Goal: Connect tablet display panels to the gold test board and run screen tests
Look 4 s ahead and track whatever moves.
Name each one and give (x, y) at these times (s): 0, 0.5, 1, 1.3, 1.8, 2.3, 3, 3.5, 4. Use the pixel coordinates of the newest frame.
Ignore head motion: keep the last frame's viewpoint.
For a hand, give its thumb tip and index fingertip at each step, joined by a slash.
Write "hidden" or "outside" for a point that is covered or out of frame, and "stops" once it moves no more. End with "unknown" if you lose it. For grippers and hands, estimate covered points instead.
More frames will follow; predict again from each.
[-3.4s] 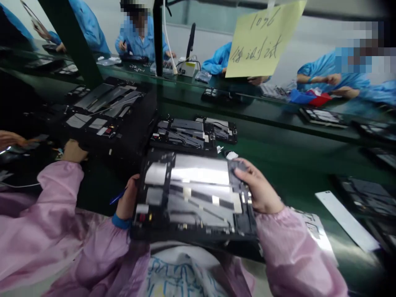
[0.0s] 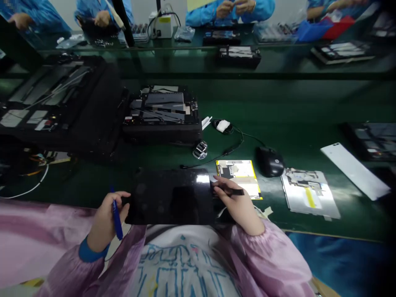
black tablet display panel: (171, 196) (172, 206) stops
blue pen: (116, 216) (213, 185) (216, 178) (213, 175) (218, 176) (219, 182) (222, 178) (220, 176) (217, 178)
gold test board: (239, 178) (239, 178) (250, 171) stops
left hand: (128, 204)/(118, 206) (219, 183)/(219, 179) (218, 177)/(219, 175) (218, 176)/(218, 176) (221, 175)/(222, 173) (223, 179)/(223, 178) (231, 177)/(226, 174) (222, 173)/(223, 172) (220, 174)/(221, 174)
right hand: (215, 187)/(213, 179) (228, 181)/(227, 177) (232, 182)/(229, 176) (227, 184)/(223, 175) (227, 184)/(226, 173) (232, 183)/(227, 174) (234, 183)/(227, 175) (235, 182)/(226, 176) (228, 184)/(220, 180)

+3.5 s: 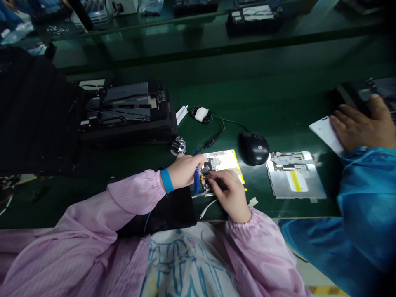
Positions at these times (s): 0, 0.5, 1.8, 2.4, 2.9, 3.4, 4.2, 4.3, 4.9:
black tablet display panel: (161, 206) (161, 206) (161, 206) (161, 206) (161, 206) (152, 210) (141, 188) stops
blue pen: (197, 177) (194, 178) (197, 179) (199, 176) (192, 168) (190, 172) (196, 177) stops
right hand: (213, 181)/(205, 175) (207, 183)/(200, 179) (205, 182)/(203, 173) (204, 182)/(200, 175) (204, 187)/(202, 179) (165, 226)/(180, 210) (202, 186)/(203, 174) (202, 187)/(203, 174) (202, 186)/(199, 174)

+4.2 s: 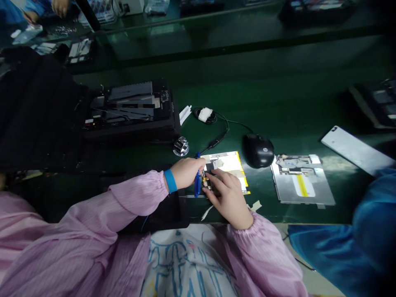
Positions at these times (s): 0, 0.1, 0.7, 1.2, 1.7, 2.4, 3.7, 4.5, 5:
black tablet display panel: (150, 211) (150, 211) (150, 211) (150, 211) (150, 211) (150, 211) (150, 211) (145, 202) (148, 206)
blue pen: (198, 177) (197, 179) (198, 179) (205, 207) (200, 201) (200, 191) (200, 194) (97, 197) (88, 210)
gold test board: (225, 171) (225, 171) (225, 170) (222, 170) (224, 170) (223, 172) (222, 173) (214, 177) (212, 181)
left hand: (201, 174)/(199, 174) (202, 174)/(199, 175) (201, 172)/(200, 175) (206, 196)/(207, 197) (203, 194)/(201, 196) (195, 182)/(200, 183) (202, 186)/(201, 186) (106, 189)/(98, 191) (98, 197)/(91, 202)
right hand: (204, 187)/(205, 175) (204, 188)/(205, 175) (203, 187)/(201, 175) (224, 182)/(216, 172) (213, 189)/(213, 194) (213, 189)/(205, 180) (210, 189)/(204, 180) (206, 178)/(211, 167) (202, 182)/(209, 167)

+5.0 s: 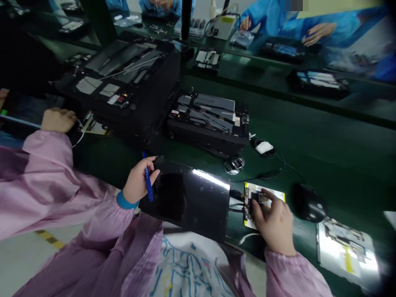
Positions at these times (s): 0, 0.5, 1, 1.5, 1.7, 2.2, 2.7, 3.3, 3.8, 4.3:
black tablet display panel: (188, 199) (185, 197) (184, 197) (181, 197) (181, 196) (179, 196) (176, 201) (184, 197) (187, 196) (188, 192)
clear protective film: hidden hidden hidden hidden hidden hidden (181, 200) (231, 222) (192, 224) (192, 212)
left hand: (159, 171)/(152, 172) (159, 165)/(150, 167) (159, 167)/(152, 170) (159, 169)/(152, 172) (159, 169)/(152, 172) (158, 169)/(151, 172) (154, 167)/(148, 171) (158, 166)/(149, 170) (158, 164)/(149, 167) (160, 162)/(150, 162)
right hand: (253, 202)/(262, 192) (207, 226)/(206, 205) (178, 218)/(172, 199) (171, 217)/(166, 202) (172, 216)/(166, 201) (171, 218)/(170, 195) (164, 161)/(164, 161) (271, 194)/(272, 194) (224, 221)/(223, 219) (160, 294)/(149, 242)

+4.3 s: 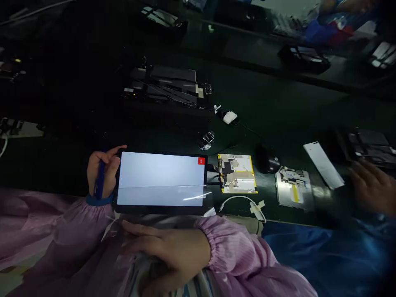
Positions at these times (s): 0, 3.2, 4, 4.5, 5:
black tablet display panel: (161, 182) (155, 203) (155, 194) (163, 191) (160, 189)
blue pen: (100, 179) (99, 200) (99, 194) (91, 184) (95, 178)
left hand: (120, 158)/(109, 161) (109, 182)/(108, 183) (110, 167)/(113, 171) (99, 163)/(107, 169) (104, 159)/(109, 166)

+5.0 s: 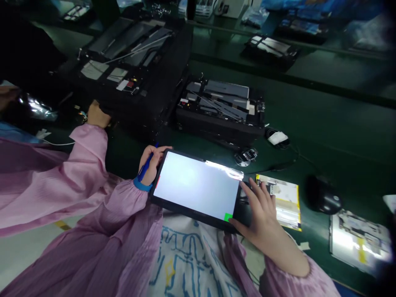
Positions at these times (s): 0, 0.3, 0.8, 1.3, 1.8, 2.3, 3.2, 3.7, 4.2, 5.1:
black tablet display panel: (197, 188) (200, 188) (201, 187) (197, 184) (199, 184) (204, 183) stops
blue pen: (147, 164) (148, 165) (150, 164) (150, 160) (156, 160) (166, 159) (167, 161) (167, 161) (166, 159) (165, 159)
white cable with tape tags: (292, 238) (292, 238) (292, 238) (292, 238) (277, 211) (345, 259) (298, 218) (303, 222) (302, 222) (306, 224)
left hand: (157, 150)/(157, 157) (159, 150)/(159, 157) (161, 150)/(160, 156) (166, 149)/(159, 151) (174, 152)/(163, 150) (184, 151)/(171, 150) (185, 152)/(172, 150) (186, 152)/(172, 151) (184, 151)/(171, 149) (183, 151)/(170, 149)
right hand: (234, 211)/(243, 183) (211, 217)/(209, 196) (204, 217)/(195, 204) (277, 202)/(269, 201) (272, 212)/(267, 211) (279, 223)/(272, 219) (312, 226)/(306, 226) (305, 238)/(309, 231) (316, 237)/(307, 242) (343, 259)/(338, 264)

